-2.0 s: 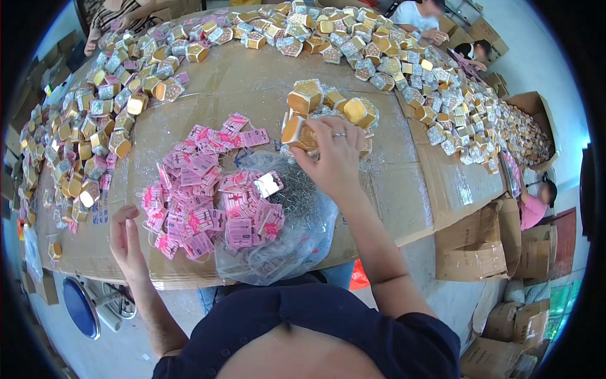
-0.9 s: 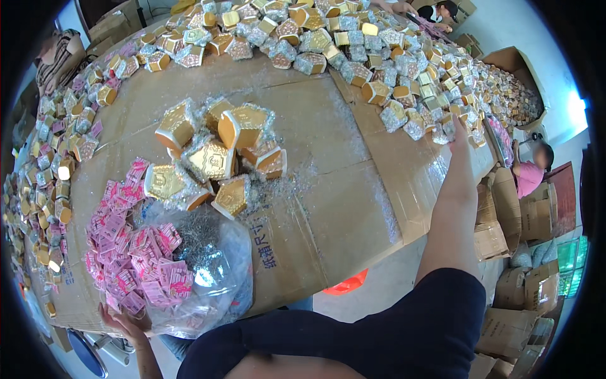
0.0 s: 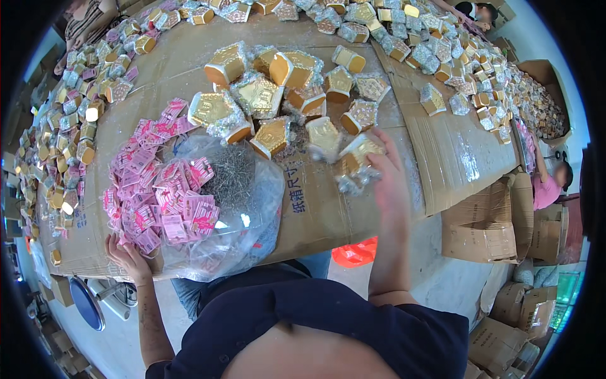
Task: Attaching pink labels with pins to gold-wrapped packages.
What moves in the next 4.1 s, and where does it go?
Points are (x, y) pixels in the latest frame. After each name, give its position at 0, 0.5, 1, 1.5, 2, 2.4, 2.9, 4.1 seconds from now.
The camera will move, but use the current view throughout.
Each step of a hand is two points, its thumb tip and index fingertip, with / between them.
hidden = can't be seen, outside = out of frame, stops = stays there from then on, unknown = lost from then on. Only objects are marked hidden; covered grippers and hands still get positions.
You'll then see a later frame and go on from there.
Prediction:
gold glittery house-shaped package: (361, 153) (306, 165) (361, 167) stops
gold glittery house-shaped package: (353, 179) (294, 193) (303, 203) stops
gold glittery house-shaped package: (324, 138) (304, 161) stops
gold glittery house-shaped package: (360, 116) (372, 133) stops
gold glittery house-shaped package: (338, 83) (338, 83) (338, 83) (336, 88) (336, 104) stops
gold glittery house-shaped package: (348, 59) (348, 59) (348, 59) (338, 64) (343, 79) stops
gold glittery house-shaped package: (433, 99) (433, 99) (433, 99) (433, 99) (430, 92) (347, 116) (341, 142) (341, 142)
gold glittery house-shaped package: (459, 103) (459, 103) (459, 103) (459, 103) (459, 103) (459, 103) (462, 103) (330, 175)
right hand: (373, 152)/(374, 129) (316, 172)/(325, 154) (367, 133)/(385, 119) (344, 76)/(344, 68) (426, 84)/(446, 77) (352, 141)/(359, 92) (441, 110)/(461, 107) (333, 217)/(344, 181)

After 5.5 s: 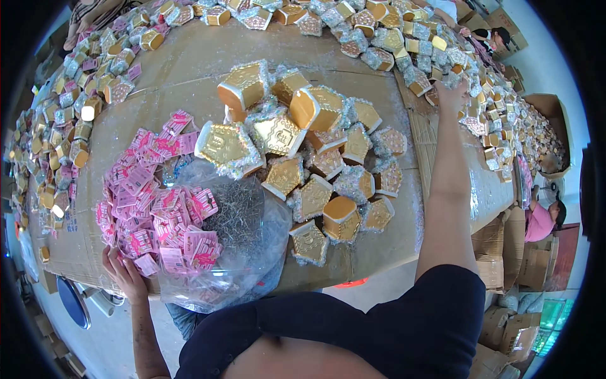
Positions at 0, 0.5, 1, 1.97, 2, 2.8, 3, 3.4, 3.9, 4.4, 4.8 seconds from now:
gold glittery house-shaped package: hidden (433, 95) (440, 95) (438, 118) (439, 119) (395, 161) (383, 167) (380, 162) stops
gold glittery house-shaped package: (417, 81) (417, 81) (417, 81) (417, 81) (417, 81) (377, 111) (365, 121) (368, 114) stops
gold glittery house-shaped package: hidden hidden hidden hidden hidden hidden hidden hidden (398, 42) (282, 80) (253, 94)
right hand: (433, 81)/(465, 82) (424, 89)/(451, 75) (430, 85)/(453, 61) (427, 106)/(430, 76) (426, 110)/(428, 81) (385, 137)/(379, 80) (370, 149)/(368, 99) (395, 79)/(423, 61) (401, 54)/(400, 36) (301, 106)/(269, 53) (285, 102)/(250, 56)

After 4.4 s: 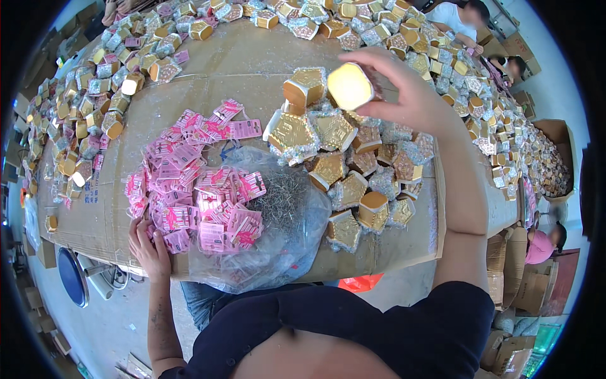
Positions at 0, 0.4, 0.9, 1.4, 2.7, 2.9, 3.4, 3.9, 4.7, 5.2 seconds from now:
gold glittery house-shaped package: (352, 87) (322, 94) stops
gold glittery house-shaped package: hidden hidden hidden (385, 56) (405, 75) (419, 117) (341, 180) (330, 178) stops
gold glittery house-shaped package: hidden hidden hidden hidden (425, 61) (434, 86) (419, 121) (375, 169) stops
right hand: (362, 111)/(345, 64) (342, 106)/(318, 63) (397, 64)/(420, 42) (381, 69)/(386, 41) (418, 67)/(415, 61) (434, 109)/(429, 100) (424, 159)/(412, 145) (414, 77)/(420, 69) (391, 67)/(405, 52) (393, 74)/(408, 64)

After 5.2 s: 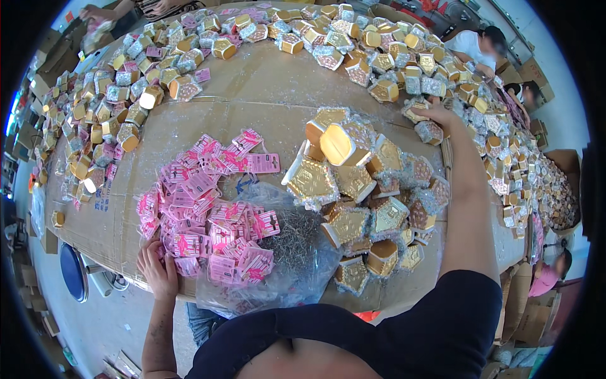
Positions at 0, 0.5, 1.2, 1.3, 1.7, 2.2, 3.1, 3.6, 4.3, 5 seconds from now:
gold glittery house-shaped package: (417, 109) (399, 116) (383, 115) (385, 115) (390, 110) hidden hidden hidden hidden hidden
gold glittery house-shaped package: hidden hidden hidden hidden hidden (440, 143) (397, 221) stops
gold glittery house-shaped package: hidden hidden hidden hidden hidden hidden (425, 126) (433, 136) (443, 228) (431, 238)
right hand: (413, 110)/(428, 98) (406, 142)/(414, 104) (388, 134)/(372, 119) (391, 132)/(377, 115) (380, 131)/(372, 116) (442, 156)/(434, 126) (406, 134)/(436, 109) (428, 138)/(440, 115) (426, 241)/(455, 226) (415, 255)/(443, 230)

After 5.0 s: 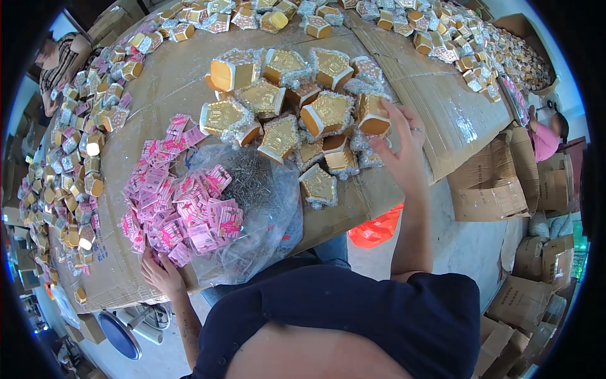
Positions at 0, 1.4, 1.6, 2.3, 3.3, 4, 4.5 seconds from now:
gold glittery house-shaped package: hidden (317, 30) (314, 39) (348, 14) (352, 167) (344, 148) (344, 148)
gold glittery house-shaped package: hidden hidden hidden outside (315, 161) stops
right hand: (372, 140)/(386, 102) (323, 46)/(313, 19) (322, 53)/(311, 25) (349, 39)/outside (360, 192)/(352, 144) (403, 173)/(410, 156) (432, 77)/(437, 74)

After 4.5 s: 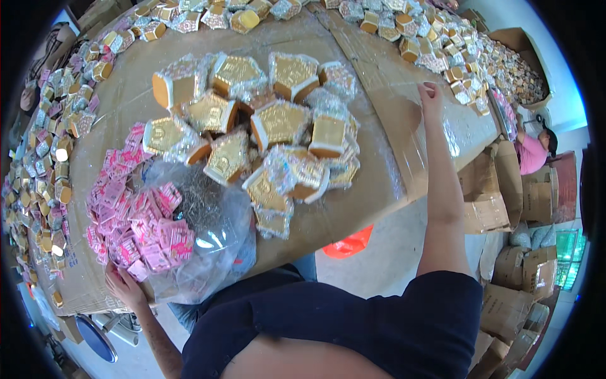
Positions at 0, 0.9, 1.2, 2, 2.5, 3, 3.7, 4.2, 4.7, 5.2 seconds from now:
gold glittery house-shaped package: hidden (396, 66) (382, 52) (281, 85) stops
gold glittery house-shaped package: hidden hidden hidden (292, 138) (197, 249) stops
gold glittery house-shaped package: hidden hidden hidden hidden hidden (422, 25) (398, 25) (345, 89) (351, 93) (351, 93)
right hand: (417, 86)/(422, 84) (395, 68)/(403, 51) (382, 63)/(384, 39) (401, 57)/(410, 47) (394, 35)/(421, 29) (410, 18)/(428, 23) (398, 11)/(409, 20) (337, 121)/(337, 51) (374, 64)/(358, 56) (370, 35)/(388, 27)

